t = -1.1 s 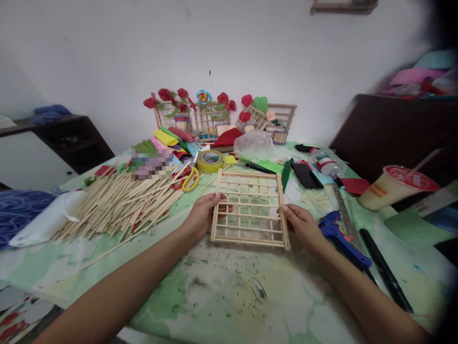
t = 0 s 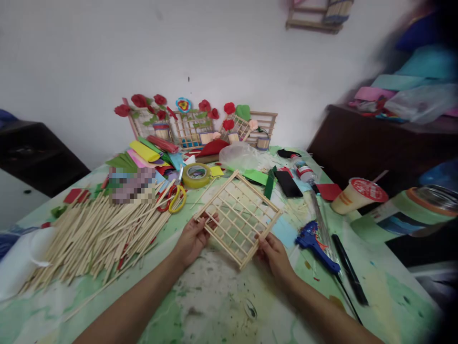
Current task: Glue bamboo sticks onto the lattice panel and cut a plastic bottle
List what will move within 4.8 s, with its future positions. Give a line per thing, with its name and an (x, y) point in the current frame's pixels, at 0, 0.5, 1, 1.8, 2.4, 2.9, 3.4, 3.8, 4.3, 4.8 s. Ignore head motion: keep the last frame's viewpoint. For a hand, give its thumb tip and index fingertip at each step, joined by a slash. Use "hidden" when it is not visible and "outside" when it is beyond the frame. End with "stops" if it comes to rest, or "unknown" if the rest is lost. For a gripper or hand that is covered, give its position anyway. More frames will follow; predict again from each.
bamboo lattice panel: (238, 218) (244, 224) (243, 219) (248, 210) (251, 218) (246, 214) (228, 213) (218, 209) stops
clear plastic bottle with red cap and label: (304, 171) (304, 171) (304, 171) (304, 171) (304, 171) (304, 171) (304, 171) (302, 169) (307, 160) (269, 252)
left hand: (207, 219)/(207, 214) (207, 223)/(216, 220) (206, 216)/(208, 214) (212, 229)/(214, 218) (219, 231)/(221, 225) (217, 230)/(220, 227) (211, 218)/(206, 221) (207, 213)/(205, 219) (207, 213)/(206, 218) (211, 215)/(208, 232)
right hand: (259, 236)/(257, 242) (265, 233)/(266, 243) (261, 234)/(258, 239) (264, 238)/(261, 238) (262, 241)/(259, 237) (261, 240)/(259, 235) (252, 240)/(251, 239) (296, 172)/(310, 170) (305, 170)/(323, 161) (303, 228)/(292, 216)

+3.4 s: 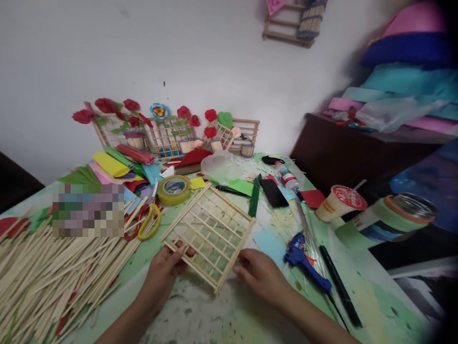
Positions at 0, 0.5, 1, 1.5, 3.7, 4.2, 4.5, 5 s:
bamboo lattice panel: (209, 236) (201, 231) (206, 230) stops
clear plastic bottle with red cap and label: (288, 178) (286, 176) (289, 168) (256, 278) (209, 283) (206, 294) (208, 296) (213, 275)
scissors with red and yellow handles: (146, 217) (146, 217) (146, 217) (146, 217) (146, 217) (140, 221) (142, 194) (237, 172)
left hand: (187, 245)/(183, 247) (183, 240)/(182, 245) (183, 238)/(184, 243) (185, 245)/(183, 267) (209, 253)/(225, 262) (208, 250)/(221, 251) (213, 256)/(227, 259) (209, 250)/(223, 262)
right hand: (237, 266)/(237, 263) (281, 181)/(294, 178) (289, 180)/(306, 170) (291, 252)/(280, 235) (221, 251)/(220, 232) (128, 203)/(133, 202) (130, 172)/(136, 173) (244, 178)/(246, 175)

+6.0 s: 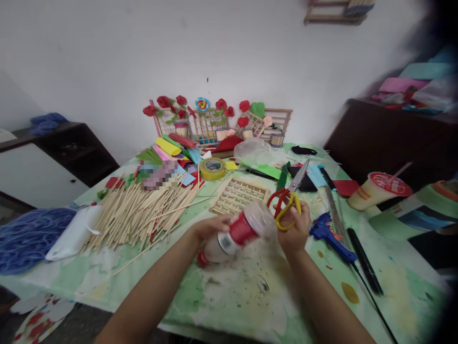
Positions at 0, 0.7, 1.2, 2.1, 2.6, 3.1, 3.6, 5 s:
clear plastic bottle with red cap and label: (238, 234) (267, 262) (267, 262) (267, 262) (275, 261) (225, 201) (215, 194) (228, 191)
scissors with red and yellow handles: (288, 201) (305, 211) (302, 211) (302, 210) (305, 214) (313, 214) (262, 206) (263, 226)
single bamboo stick: (262, 223) (281, 236) (273, 237) (181, 183) hidden hidden hidden hidden
left hand: (229, 229)/(244, 226) (280, 250)/(269, 247) (256, 244)/(257, 244) (180, 200)/(178, 200) (275, 293)/(262, 260) (220, 194)/(231, 202) (214, 192)/(221, 195) (227, 202)/(224, 188)
right hand: (293, 208)/(296, 204) (310, 217)/(316, 214) (306, 216)/(312, 214) (300, 215)/(305, 209) (304, 210)/(304, 208) (311, 204)/(302, 197) (255, 217)/(258, 197) (253, 232)/(256, 210)

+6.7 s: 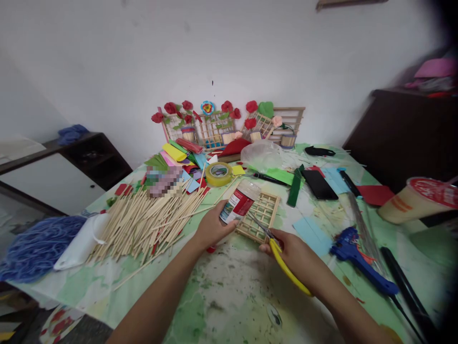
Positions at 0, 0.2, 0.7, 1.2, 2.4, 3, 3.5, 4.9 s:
clear plastic bottle with red cap and label: (235, 208) (244, 216) (247, 217) (241, 215) (251, 215) (246, 211) (248, 217) (250, 204)
scissors with red and yellow handles: (278, 250) (272, 253) (274, 250) (276, 252) (279, 246) (281, 248) (281, 246) (284, 243)
left hand: (236, 221)/(232, 201) (241, 228)/(237, 205) (246, 234)/(242, 208) (242, 227)/(236, 207) (245, 227)/(238, 210) (246, 236)/(243, 206) (244, 242)/(247, 210) (244, 229)/(237, 198)
right hand: (264, 246)/(264, 242) (263, 245)/(267, 247) (263, 243)/(268, 244) (265, 245)/(272, 254) (269, 239)/(272, 241) (270, 240)/(275, 246) (270, 243)/(272, 241) (271, 235)/(274, 244)

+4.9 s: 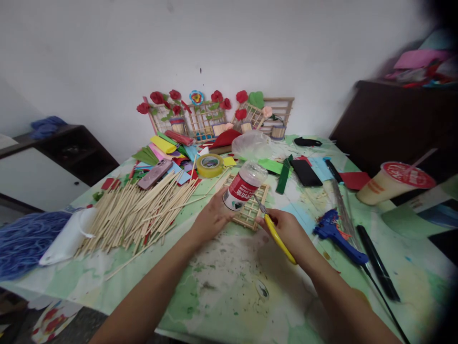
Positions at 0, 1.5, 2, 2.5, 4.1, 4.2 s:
clear plastic bottle with red cap and label: (240, 191) (227, 191) (230, 193) (224, 192) (228, 194) (228, 194)
left hand: (234, 214)/(227, 186) (225, 213)/(223, 188) (227, 215)/(225, 190) (214, 211)/(221, 193) (224, 215)/(224, 193) (224, 215)/(224, 193)
right hand: (259, 219)/(263, 227) (256, 227)/(265, 235) (260, 226)/(265, 230) (259, 230)/(258, 227) (261, 226)/(264, 208) (261, 225)/(266, 205)

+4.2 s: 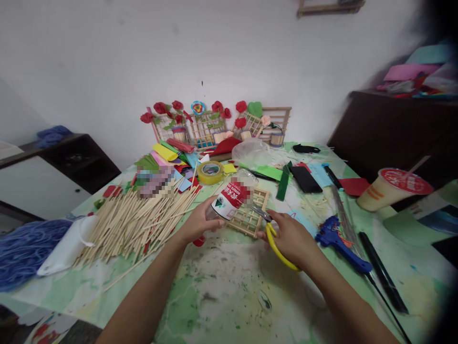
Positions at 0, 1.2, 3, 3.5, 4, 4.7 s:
clear plastic bottle with red cap and label: (228, 202) hidden hidden (235, 218) (229, 222) (222, 228)
right hand: (262, 232)/(267, 212) (255, 236)/(258, 215) (262, 237)/(261, 234) (260, 239)/(254, 226) (261, 237)/(257, 228) (257, 235)/(257, 222)

